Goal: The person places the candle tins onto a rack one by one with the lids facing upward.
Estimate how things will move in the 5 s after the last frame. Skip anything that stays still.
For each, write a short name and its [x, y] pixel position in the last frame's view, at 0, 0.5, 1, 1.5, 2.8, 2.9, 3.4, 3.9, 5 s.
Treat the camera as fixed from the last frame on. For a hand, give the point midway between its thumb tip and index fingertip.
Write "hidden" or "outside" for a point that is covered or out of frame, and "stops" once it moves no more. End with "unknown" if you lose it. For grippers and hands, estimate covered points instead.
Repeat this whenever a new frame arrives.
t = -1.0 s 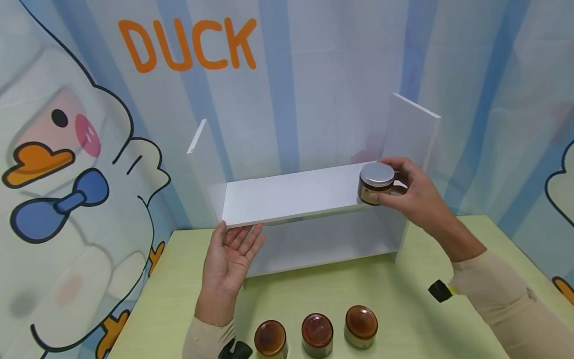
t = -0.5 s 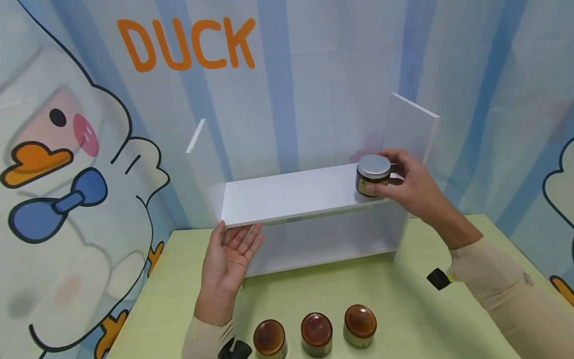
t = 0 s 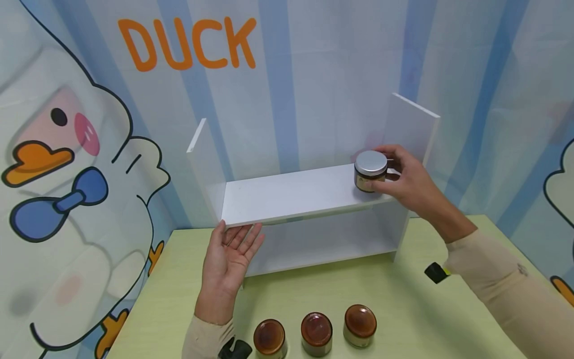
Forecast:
right hand: [362, 169] [361, 166] [360, 164] [361, 162] [359, 162] [359, 162] [360, 161] [362, 159] [379, 173]

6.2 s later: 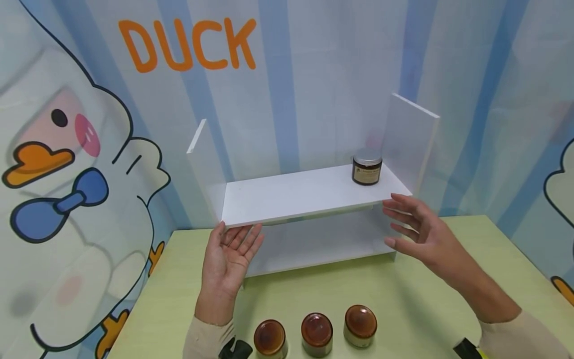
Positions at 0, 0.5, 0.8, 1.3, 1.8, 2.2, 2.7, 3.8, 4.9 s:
right hand: [381, 214] [377, 227] [374, 233] [371, 242] [367, 251] [365, 259] [362, 269] [356, 280] [352, 289]

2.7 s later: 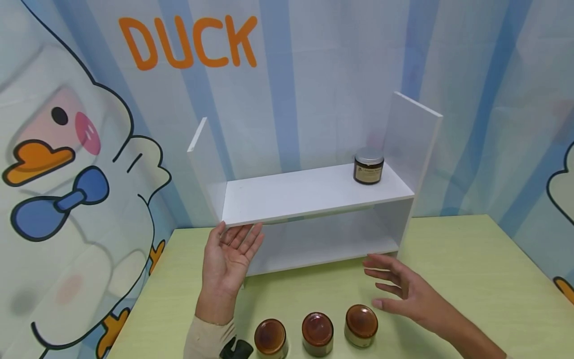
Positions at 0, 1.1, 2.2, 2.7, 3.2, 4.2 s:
right hand: [363, 269] [357, 280] [353, 289] [353, 293] [353, 295] [352, 298]

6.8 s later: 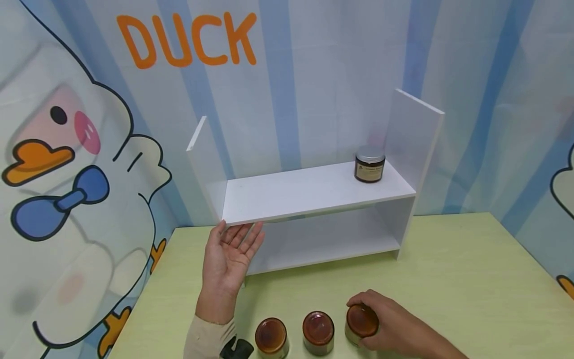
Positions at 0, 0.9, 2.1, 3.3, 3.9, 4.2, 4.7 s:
amber candle jar with silver lid: [361, 324] [364, 323] [368, 323] [370, 321] stops
right hand: [345, 312] [348, 304] [354, 299] [359, 304] [362, 304] stops

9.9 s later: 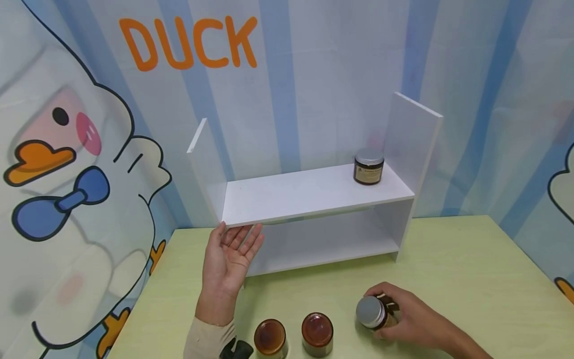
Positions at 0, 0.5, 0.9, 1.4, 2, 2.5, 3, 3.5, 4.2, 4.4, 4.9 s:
amber candle jar with silver lid: [375, 313] [374, 315] [376, 316] [376, 317] [376, 317] [375, 317] [375, 317] [376, 315] [373, 308] [372, 304] [370, 293]
right hand: [362, 304] [363, 302] [364, 301] [366, 302] [366, 301] [365, 302] [365, 300] [365, 299] [362, 293] [361, 289] [360, 279]

